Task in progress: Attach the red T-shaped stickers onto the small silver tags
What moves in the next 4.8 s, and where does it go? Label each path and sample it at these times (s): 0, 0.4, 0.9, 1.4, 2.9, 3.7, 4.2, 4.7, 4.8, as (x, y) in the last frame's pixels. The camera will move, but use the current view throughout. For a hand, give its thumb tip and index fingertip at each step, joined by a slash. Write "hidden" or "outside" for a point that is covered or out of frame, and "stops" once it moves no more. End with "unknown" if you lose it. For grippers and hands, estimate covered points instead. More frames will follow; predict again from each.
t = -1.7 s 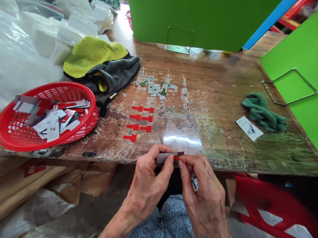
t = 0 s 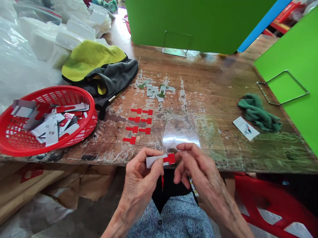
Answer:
small silver tag: (158, 161) (157, 160) (143, 149) hidden hidden hidden hidden hidden hidden
red T-shaped sticker: (169, 159) (168, 158) (156, 146) hidden hidden hidden hidden hidden hidden
red T-shaped sticker: (145, 131) (145, 131) (145, 131) (145, 131) (150, 136) (166, 139) (193, 133) (195, 134) (197, 133)
left hand: (164, 158)/(163, 158) (165, 158)/(161, 158) (148, 144)/(146, 144) (134, 139)/(136, 131) (146, 143)/(144, 123) (163, 137)/(157, 148) (163, 93)/(159, 92) (169, 94)/(165, 94) (172, 94)/(168, 96)
right hand: (182, 150)/(176, 150) (175, 146)/(170, 159) (177, 145)/(173, 144) (168, 140)/(161, 140) (161, 136)/(157, 142) (165, 138)/(164, 145) (198, 131)/(191, 140) stops

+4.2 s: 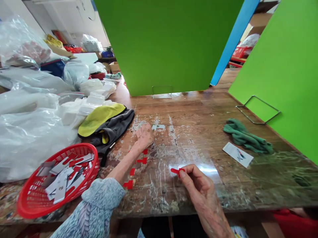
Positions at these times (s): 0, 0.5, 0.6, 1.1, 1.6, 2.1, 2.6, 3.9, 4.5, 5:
small silver tag: hidden hidden (156, 129) (158, 184) (159, 193) (158, 194) (159, 195) (157, 195) (158, 197) (155, 199)
red T-shaped sticker: (177, 172) (177, 173) (178, 171) (176, 190) (170, 195) (169, 196) (167, 197) (165, 196) (167, 197) (165, 199)
left hand: (155, 131)/(152, 130) (160, 131)/(157, 131) (161, 132)/(159, 134) (163, 182)/(161, 181) (166, 195)/(164, 188) (165, 197)/(163, 191) (165, 198)/(163, 192) (164, 196)/(161, 192) (165, 197)/(161, 195) (163, 198)/(159, 195)
right hand: (180, 169)/(179, 178) (177, 172)/(179, 179) (179, 171)/(180, 178) (179, 191)/(178, 198) (174, 197)/(174, 204) (171, 197)/(170, 203) (171, 197)/(170, 203) (172, 202)/(164, 199) (171, 197)/(173, 202) (172, 197)/(173, 212)

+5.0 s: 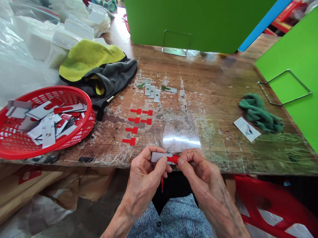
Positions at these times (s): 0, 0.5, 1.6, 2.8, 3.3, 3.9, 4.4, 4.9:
red T-shaped sticker: (173, 159) (173, 159) (167, 160) hidden hidden hidden hidden hidden
red T-shaped sticker: (130, 141) (130, 141) (130, 141) (130, 141) (130, 141) (127, 140) (133, 153) (144, 151)
right hand: (180, 157)/(179, 170) (181, 156)/(180, 168) (173, 158)/(173, 167) (161, 150)/(153, 150) (139, 141)/(132, 142) (134, 144)/(127, 147) (142, 151)/(140, 157) (149, 148)/(162, 131)

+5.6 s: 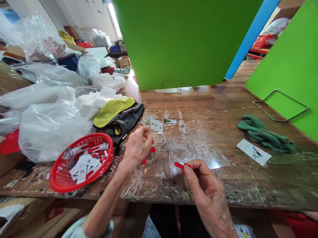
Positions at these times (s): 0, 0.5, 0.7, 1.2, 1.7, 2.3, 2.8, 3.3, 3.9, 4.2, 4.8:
small silver tag: hidden hidden (162, 134) (169, 178) (169, 187) (169, 187) (169, 189) stops
red T-shaped sticker: (180, 166) (185, 171) (191, 158) (182, 159) (184, 189) (180, 191) (178, 192) (178, 192) (176, 192) (177, 192) (176, 189)
left hand: (150, 138)/(152, 138) (157, 125)/(154, 126) (159, 136)/(161, 141) (173, 180)/(169, 181) (172, 181)/(169, 179) (174, 190)/(172, 183) (174, 192)/(172, 184) (174, 192)/(172, 184) (172, 193)/(171, 185) (172, 191)/(170, 186) (170, 190)/(173, 189)
right hand: (182, 168)/(180, 176) (189, 168)/(188, 178) (191, 161)/(190, 163) (178, 165)/(182, 161) (186, 189)/(185, 195) (184, 193)/(183, 199) (182, 194)/(181, 199) (181, 193)/(180, 200) (180, 192)/(179, 199) (180, 193)/(178, 199) (179, 193)/(177, 194)

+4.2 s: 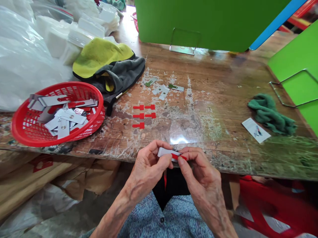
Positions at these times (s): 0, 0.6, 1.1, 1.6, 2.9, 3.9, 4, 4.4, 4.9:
small silver tag: (167, 153) (168, 154) (165, 155) (164, 155) (162, 155) (161, 154) (161, 156) (148, 149) hidden
red T-shaped sticker: (179, 157) (179, 154) (176, 156) (177, 158) (172, 158) (172, 157) (170, 158) (161, 150) hidden
left hand: (175, 156)/(172, 151) (172, 155)/(176, 154) (169, 155)/(171, 154) (169, 156)/(170, 154) (168, 154)/(164, 151) (166, 154)/(163, 152) (168, 155)/(164, 152) (156, 145)/(152, 144) (127, 130)/(127, 122)
right hand: (181, 158)/(180, 163) (181, 158)/(178, 159) (180, 156)/(180, 165) (179, 155)/(183, 167) (176, 156)/(177, 166) (180, 148)/(174, 154) (174, 149)/(173, 159) (178, 143)/(174, 145) (173, 137)/(169, 139)

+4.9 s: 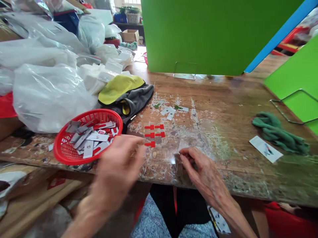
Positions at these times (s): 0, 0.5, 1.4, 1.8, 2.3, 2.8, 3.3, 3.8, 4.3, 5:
small silver tag: hidden hidden hidden hidden hidden hidden hidden hidden (175, 149) (179, 166)
red T-shaped sticker: (160, 135) (162, 138) (165, 144) (173, 145) (180, 149) (179, 153) (188, 146) (203, 151) (207, 158) (193, 170)
clear plastic backing sheet: (170, 145) (170, 145) (170, 145) (174, 159) (177, 146) stops
left hand: (143, 150)/(143, 143) (162, 153)/(165, 138) (163, 152)/(166, 137) (175, 148)/(169, 152) (157, 132)/(160, 131) (180, 149)/(171, 156) (176, 134)/(175, 138) (176, 114)/(173, 113) (185, 147)/(176, 151) (187, 162)/(180, 158)
right hand: (183, 157)/(178, 158) (171, 142)/(166, 142) (172, 146)/(167, 151) (183, 149)/(181, 155) (186, 148)/(184, 152) (186, 146)/(192, 139) (193, 145)/(188, 152) (205, 151)/(201, 159) (206, 158)/(201, 163) (194, 171)/(192, 176)

